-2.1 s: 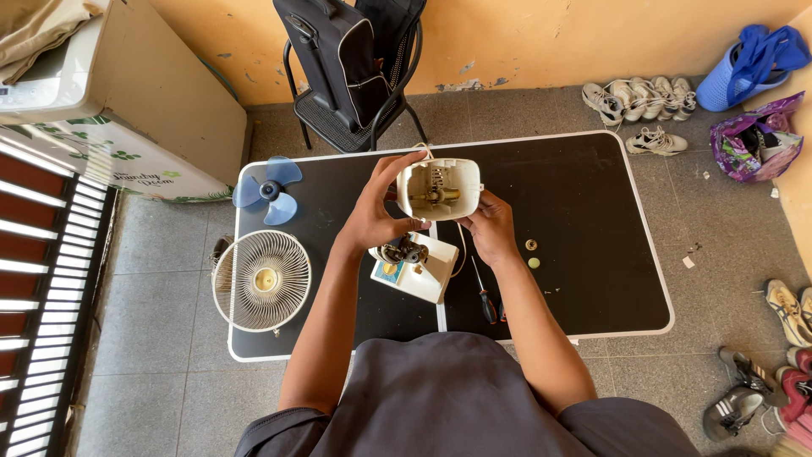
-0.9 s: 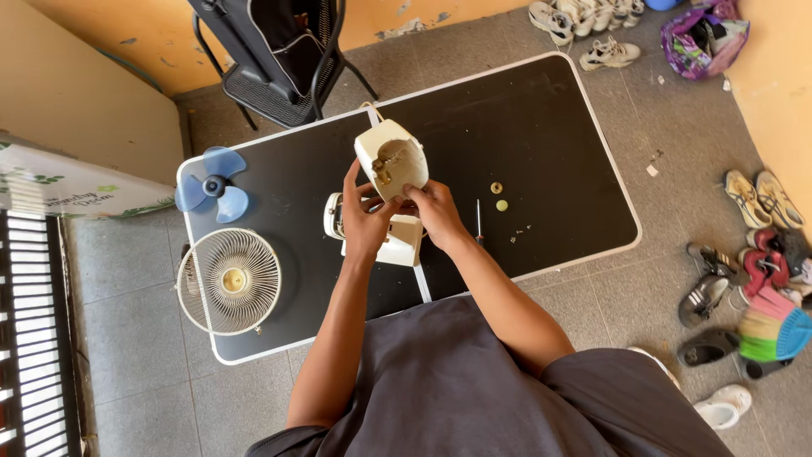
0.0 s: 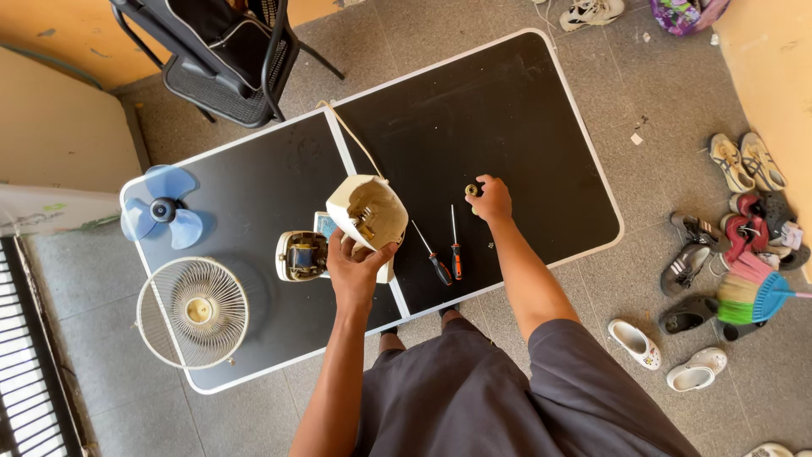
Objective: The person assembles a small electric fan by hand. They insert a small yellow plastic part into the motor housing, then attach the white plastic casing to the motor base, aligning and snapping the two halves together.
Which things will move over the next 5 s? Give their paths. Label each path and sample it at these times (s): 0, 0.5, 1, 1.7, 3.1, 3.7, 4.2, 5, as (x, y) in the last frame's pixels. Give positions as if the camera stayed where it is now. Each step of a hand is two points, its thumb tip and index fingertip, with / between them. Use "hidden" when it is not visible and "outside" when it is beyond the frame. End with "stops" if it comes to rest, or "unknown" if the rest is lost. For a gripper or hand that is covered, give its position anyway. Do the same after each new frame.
white plastic motor casing: (368, 212) (366, 211) (358, 201) (303, 193) (296, 190) (284, 191) (279, 196) (312, 186)
small yellow plastic gear: (471, 190) (463, 169) (426, 180) hidden (315, 241) (303, 229) (310, 229) hidden
left hand: (393, 246)/(352, 218) (389, 248)/(350, 217) (377, 249)/(346, 205) (343, 260)/(302, 203) (297, 219)/(271, 194) (290, 217)/(252, 195) (294, 223)/(236, 200) (343, 246)/(290, 181)
right hand: (469, 197)/(480, 180) (462, 173)/(460, 167) (448, 178)/(420, 161) (309, 244)/(296, 228) (329, 227)/(298, 207) (326, 224)/(307, 192) (329, 219)/(309, 190) (324, 210)/(314, 167)

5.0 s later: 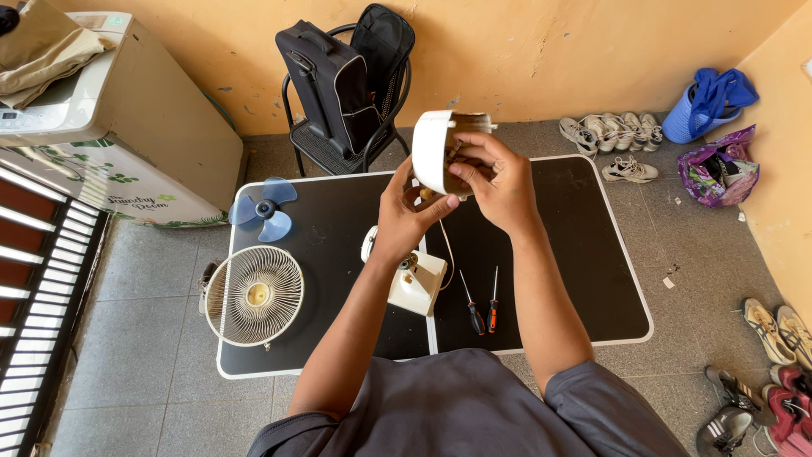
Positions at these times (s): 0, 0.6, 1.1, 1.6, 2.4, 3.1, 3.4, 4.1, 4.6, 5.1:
white plastic motor casing: (447, 151) (454, 139) (448, 133) (444, 129) (434, 144) (438, 148) (423, 162) (425, 170) (432, 169) (435, 176)
small yellow plastic gear: hidden hidden hidden hidden hidden hidden (434, 154) (439, 155) (445, 157) (449, 161)
left hand: (452, 198)/(427, 154) (436, 179)/(428, 150) (427, 171)/(416, 157) (415, 169)/(413, 158) (412, 170)/(395, 161) (435, 175)/(390, 137) (417, 161)/(392, 138) (419, 176)/(393, 141) (423, 176)/(396, 140) (434, 187)/(403, 145)
right hand: (451, 166)/(455, 136) (463, 146)/(466, 115) (459, 144)/(457, 128) (443, 154)/(451, 117) (438, 152)/(439, 125) (445, 154)/(445, 146) (441, 158)/(436, 143) (441, 165)/(441, 145) (451, 160)/(446, 147) (457, 164)/(452, 155)

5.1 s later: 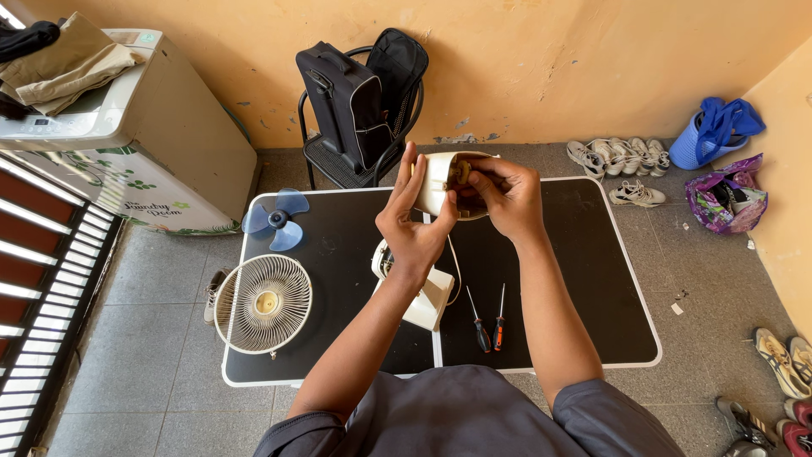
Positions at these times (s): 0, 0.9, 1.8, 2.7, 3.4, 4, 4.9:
white plastic motor casing: (449, 184) (456, 181) (460, 181) (456, 183) (464, 186) (477, 196) (454, 176)
small yellow plastic gear: (463, 171) (477, 169) (487, 174) (506, 179) (519, 177) (497, 201) (510, 181)
left hand: (448, 194)/(421, 153) (444, 191)/(419, 152) (434, 181)/(417, 150) (421, 184)/(409, 156) (428, 188)/(412, 155) (450, 203)/(436, 163) (436, 185)/(430, 150)
right hand: (470, 174)/(465, 166) (477, 183)/(483, 156) (486, 186)/(494, 159) (506, 190)/(507, 162) (513, 181)/(515, 164) (494, 208)/(493, 197) (515, 182)/(516, 161)

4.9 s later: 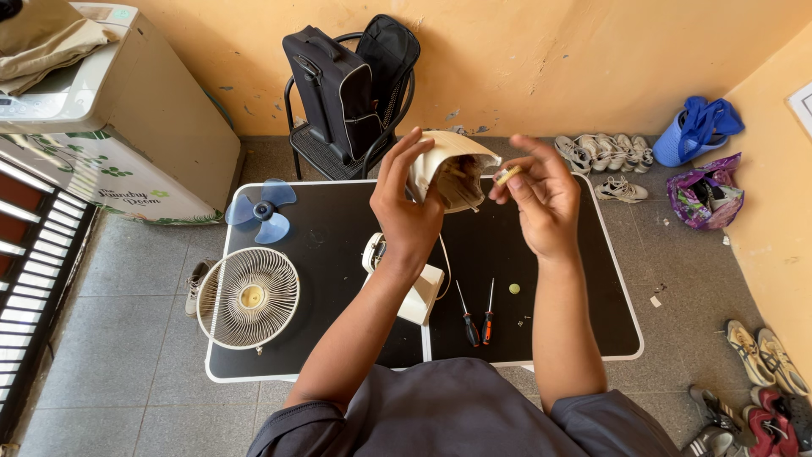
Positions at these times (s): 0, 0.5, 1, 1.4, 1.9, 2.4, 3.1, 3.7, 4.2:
small yellow plastic gear: (509, 175) (495, 174) (510, 182) (465, 188) (476, 188) (480, 182) (451, 194) (472, 193) (475, 196)
left hand: (432, 178)/(428, 142) (408, 170)/(406, 137) (404, 158)/(401, 138) (417, 183)/(422, 140) (428, 178)/(432, 134) (428, 168)/(430, 131) (418, 180)/(430, 139) (441, 179)/(441, 144) (449, 183)/(435, 143)
right hand: (514, 177)/(515, 155) (492, 186)/(498, 164) (503, 193)/(517, 170) (457, 203)/(468, 177) (485, 192)/(472, 182) (480, 190)/(482, 171) (444, 204)/(450, 186) (477, 198)/(470, 183) (477, 204)/(474, 187)

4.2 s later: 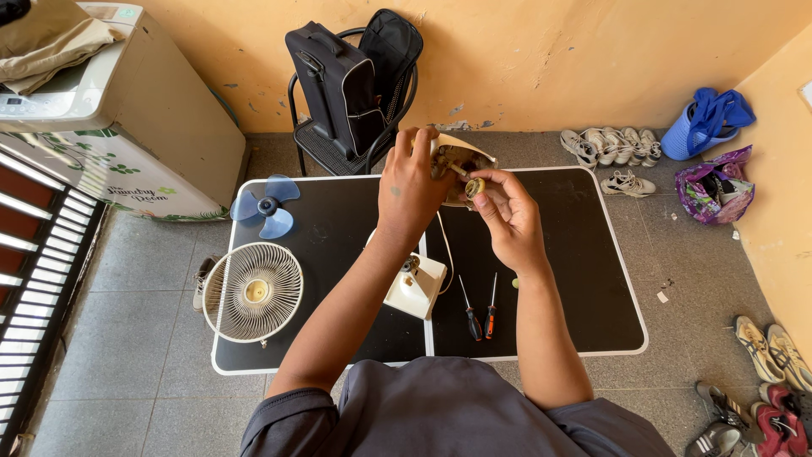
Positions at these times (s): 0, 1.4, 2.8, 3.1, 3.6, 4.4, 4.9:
small yellow plastic gear: (475, 187) (483, 178) (487, 165) (476, 166) (460, 168) stops
left hand: (449, 174)/(434, 134) (455, 176)/(448, 133) (464, 181)/(452, 136) (456, 181)/(449, 135) (438, 166)/(428, 146) (430, 159)/(427, 138) (434, 158)/(431, 134)
right hand: (476, 195)/(473, 177) (468, 182)/(485, 159) (489, 173)/(486, 161) (483, 173)/(478, 164) (465, 176)/(464, 167) (447, 180)/(461, 154) (454, 175)/(465, 154)

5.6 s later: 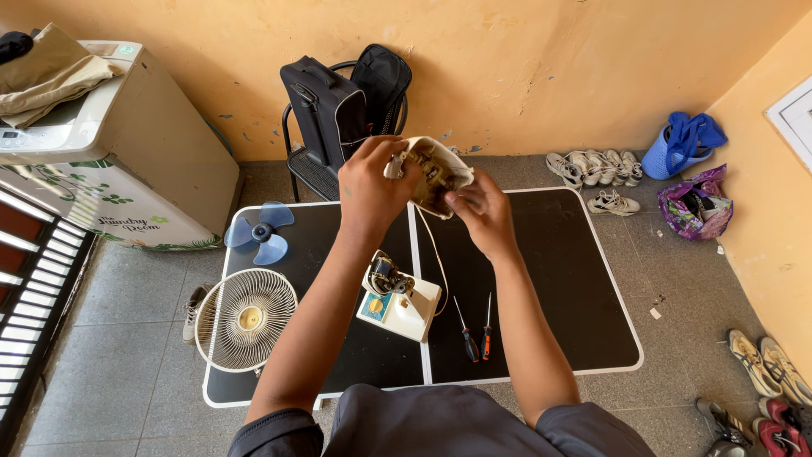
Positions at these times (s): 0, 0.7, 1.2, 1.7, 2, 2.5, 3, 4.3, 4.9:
white plastic motor casing: (431, 176) (419, 192) (431, 205) (434, 198) (426, 203) (436, 201) (432, 211) (444, 201) (442, 204)
small yellow plastic gear: (436, 175) (441, 193) (444, 205) (440, 203) (432, 208) (448, 208) (435, 225) (459, 208) hidden
left hand: (408, 162)/(404, 144) (416, 178)/(416, 163) (439, 187)/(446, 159) (440, 233)/(417, 168) (419, 235)/(417, 167) (430, 240)/(427, 169) (424, 247)/(426, 175) (454, 234)/(429, 171) (443, 241)/(444, 170)
right hand: (448, 194)/(453, 173) (440, 199)/(453, 156) (460, 203)/(445, 163) (482, 208)/(465, 179) (456, 222)/(457, 205) (457, 219)/(452, 211) (455, 236)/(454, 223) (463, 231)/(456, 230) (457, 230)/(450, 230)

